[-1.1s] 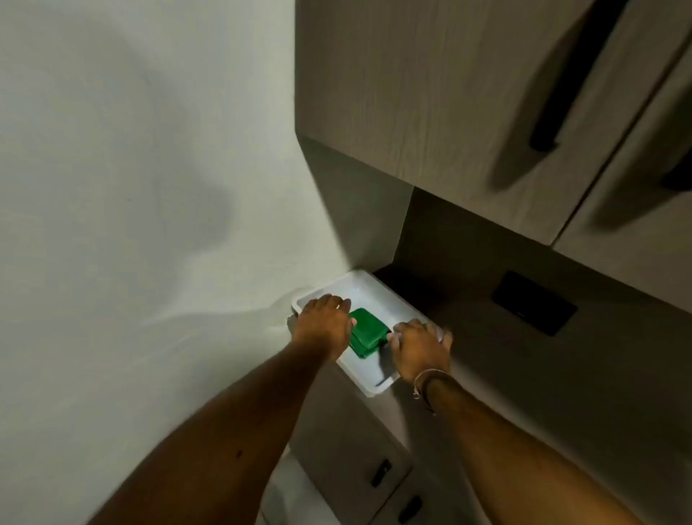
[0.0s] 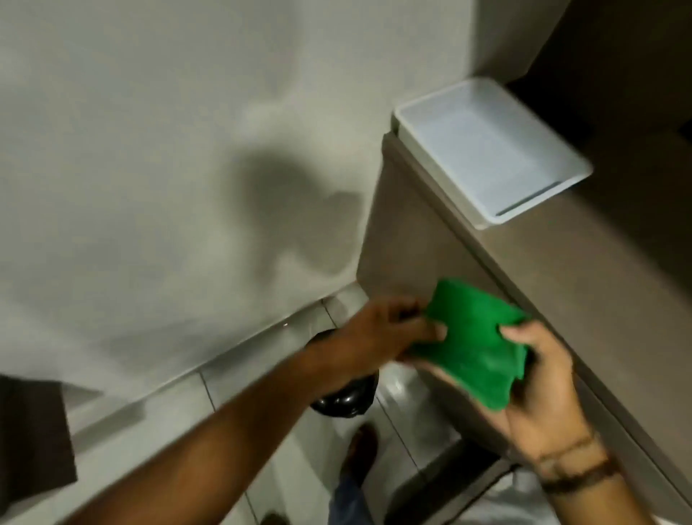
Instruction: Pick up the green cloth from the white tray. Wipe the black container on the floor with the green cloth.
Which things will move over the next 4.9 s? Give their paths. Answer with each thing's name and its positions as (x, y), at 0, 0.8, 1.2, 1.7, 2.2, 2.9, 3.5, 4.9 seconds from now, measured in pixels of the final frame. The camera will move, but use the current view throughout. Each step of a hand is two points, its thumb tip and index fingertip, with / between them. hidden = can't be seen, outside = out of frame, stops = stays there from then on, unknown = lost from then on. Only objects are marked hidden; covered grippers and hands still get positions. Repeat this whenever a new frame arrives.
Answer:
green cloth: (474, 341) (340, 416) (308, 371) (305, 367) (341, 340) (355, 401) (319, 410) (320, 397)
left hand: (443, 335)/(454, 326) (322, 435)/(297, 383) (331, 414)/(300, 370) (321, 406)/(298, 367) (331, 417)/(294, 369) (330, 419)/(296, 371) (318, 403)/(293, 372) (328, 416)/(294, 372)
right hand: (499, 333)/(451, 301) (334, 413)/(337, 398) (315, 383)/(299, 362) (307, 376)/(300, 358) (335, 347)/(335, 333) (346, 408)/(356, 391) (312, 421)/(314, 398) (319, 406)/(313, 393)

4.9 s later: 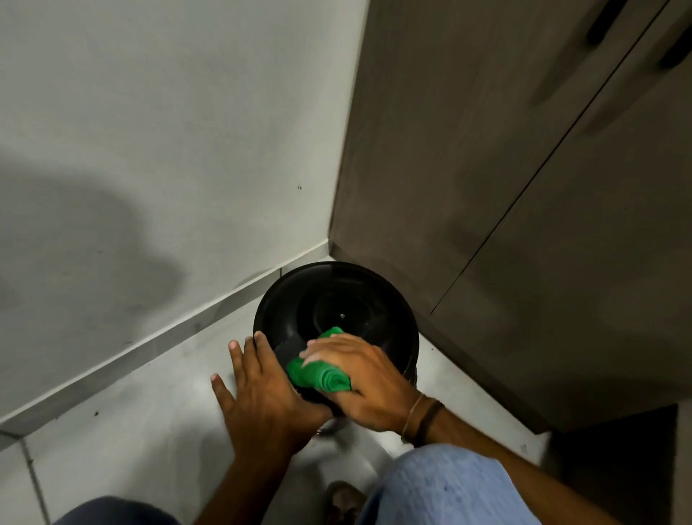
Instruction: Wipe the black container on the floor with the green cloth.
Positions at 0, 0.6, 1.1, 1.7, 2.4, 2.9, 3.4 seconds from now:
green cloth: (321, 368) (380, 330) (348, 324) (296, 283) (372, 405) (316, 367) outside
left hand: (349, 402)/(253, 331) (354, 399)/(256, 328) (355, 397)/(256, 328) (358, 400)/(259, 326) (356, 406)/(265, 330) (319, 346)/(261, 324) outside
right hand: (323, 385)/(305, 359) (386, 338)/(371, 315) (360, 336)/(343, 309) (309, 289)/(293, 278) (356, 415)/(358, 387) (312, 363)/(304, 336) unknown

